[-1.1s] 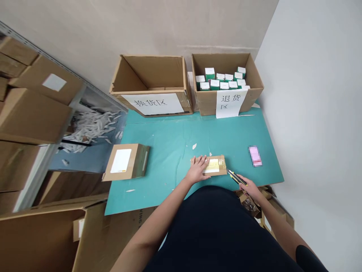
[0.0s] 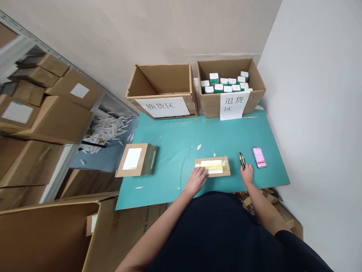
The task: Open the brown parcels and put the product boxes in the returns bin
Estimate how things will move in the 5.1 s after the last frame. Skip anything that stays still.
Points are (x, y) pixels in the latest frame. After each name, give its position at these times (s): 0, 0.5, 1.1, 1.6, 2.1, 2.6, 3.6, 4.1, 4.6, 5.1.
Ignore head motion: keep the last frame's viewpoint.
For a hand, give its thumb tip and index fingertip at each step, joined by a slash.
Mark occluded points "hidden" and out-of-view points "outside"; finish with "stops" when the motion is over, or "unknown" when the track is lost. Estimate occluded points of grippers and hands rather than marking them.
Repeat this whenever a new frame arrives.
yellow and black utility knife: (243, 162) (237, 163) (219, 172) stops
right hand: (242, 166)/(244, 163) (237, 162)/(238, 156) (216, 168)/(212, 159) (217, 163)/(211, 158) (214, 162)/(211, 158) (215, 161)/(211, 157) (206, 163)/(202, 157) (205, 160)/(202, 160) (204, 158)/(202, 159) (208, 154)/(205, 153)

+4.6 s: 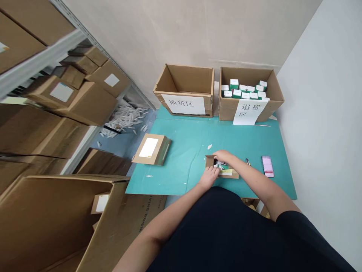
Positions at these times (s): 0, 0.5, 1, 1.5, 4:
left hand: (217, 176)/(219, 171) (215, 179)/(220, 177) (220, 184)/(224, 176) (217, 170)/(220, 167) (206, 166)/(208, 161)
right hand: (214, 158)/(212, 158) (219, 154)/(216, 153) (224, 148)/(221, 145) (231, 166)/(228, 163) unknown

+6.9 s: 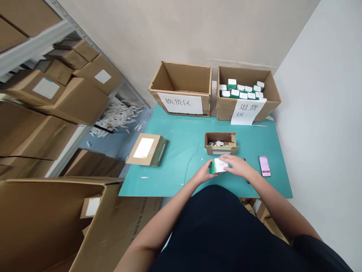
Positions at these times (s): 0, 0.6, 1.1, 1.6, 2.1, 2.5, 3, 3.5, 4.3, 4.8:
green and white product box: (219, 165) (214, 166) (213, 166) (210, 167) (211, 165) (211, 165) (210, 166) (212, 166) (210, 165) (207, 164)
pale green bottle with silver lid: hidden hidden hidden hidden hidden hidden (210, 168) (210, 168) (209, 167) (210, 160)
left hand: (217, 176)/(215, 160) (212, 176)/(212, 161) (212, 176)/(211, 162) (208, 176)/(209, 160) (211, 172)/(206, 158) (213, 171)/(209, 157) (204, 163)/(206, 161) (205, 162)/(205, 163) (206, 162)/(205, 163) (203, 159)/(203, 162)
right hand: (224, 168)/(218, 158) (219, 173)/(209, 165) (219, 173)/(210, 168) (215, 170)/(207, 163) (220, 156)/(218, 156) (215, 166)/(211, 161) (212, 167)/(211, 163) (220, 167)/(216, 165) (212, 168)/(209, 164) (213, 165)/(208, 154)

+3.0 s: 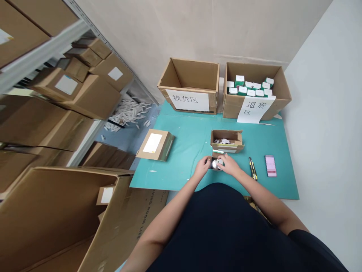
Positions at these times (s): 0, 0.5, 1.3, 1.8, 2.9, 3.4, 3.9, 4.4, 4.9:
pale green bottle with silver lid: (215, 164) (215, 164) (215, 164) (216, 157) (231, 161) (235, 169) (237, 174) (237, 172) (234, 172)
left hand: (210, 160)/(212, 157) (211, 159)/(211, 160) (211, 159)/(211, 160) (209, 156)/(208, 159) (230, 175)/(226, 155) (226, 178)/(231, 165) (225, 183)/(234, 170) (228, 184)/(234, 169) (223, 178)/(233, 170)
right hand: (218, 164)/(217, 160) (225, 164)/(221, 162) (218, 165)/(214, 161) (219, 162)/(214, 151) (241, 150)/(234, 138) (245, 156)/(231, 146) (250, 160)/(235, 149) (245, 159)/(234, 148) (245, 156)/(232, 147)

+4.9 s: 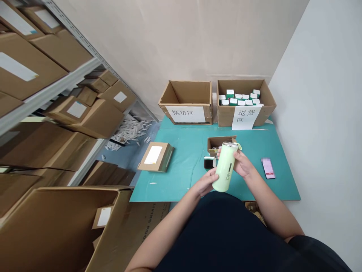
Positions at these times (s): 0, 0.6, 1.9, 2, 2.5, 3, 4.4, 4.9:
pale green bottle with silver lid: (225, 167) (222, 165) (216, 177) (215, 177) (210, 177) (206, 173) (210, 169) (212, 170)
left hand: (217, 174)/(228, 169) (223, 178)/(221, 163) (215, 187)/(213, 175) (215, 185)/(212, 174) (205, 168)/(202, 160) (208, 159)/(210, 159) (209, 162)/(211, 164) (208, 162)/(210, 165)
right hand: (233, 152)/(223, 147) (226, 155)/(221, 147) (214, 180)/(216, 164) (213, 179)/(214, 164) (213, 182)/(208, 171) (209, 179)/(204, 170) (213, 176)/(207, 167) (211, 176)/(208, 166)

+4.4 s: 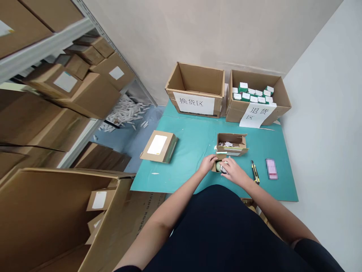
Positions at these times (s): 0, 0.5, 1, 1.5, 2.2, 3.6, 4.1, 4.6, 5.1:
green and white product box: (218, 164) (218, 164) (218, 164) (219, 164) (219, 164) (218, 166) (217, 172) (223, 162) (246, 121)
left hand: (216, 158)/(218, 160) (216, 158)/(217, 161) (215, 158)/(216, 160) (213, 156)/(215, 156) (215, 170)/(216, 165) (214, 165)/(213, 161) (210, 175)/(213, 164) (215, 166)/(217, 154) (238, 126)/(234, 117)
right hand: (222, 174)/(218, 165) (218, 173)/(216, 162) (216, 173)/(215, 164) (227, 161)/(225, 156) (222, 170)/(220, 168) (216, 174)/(217, 162) (215, 181)/(219, 167) (220, 173)/(226, 156) (238, 137)/(243, 119)

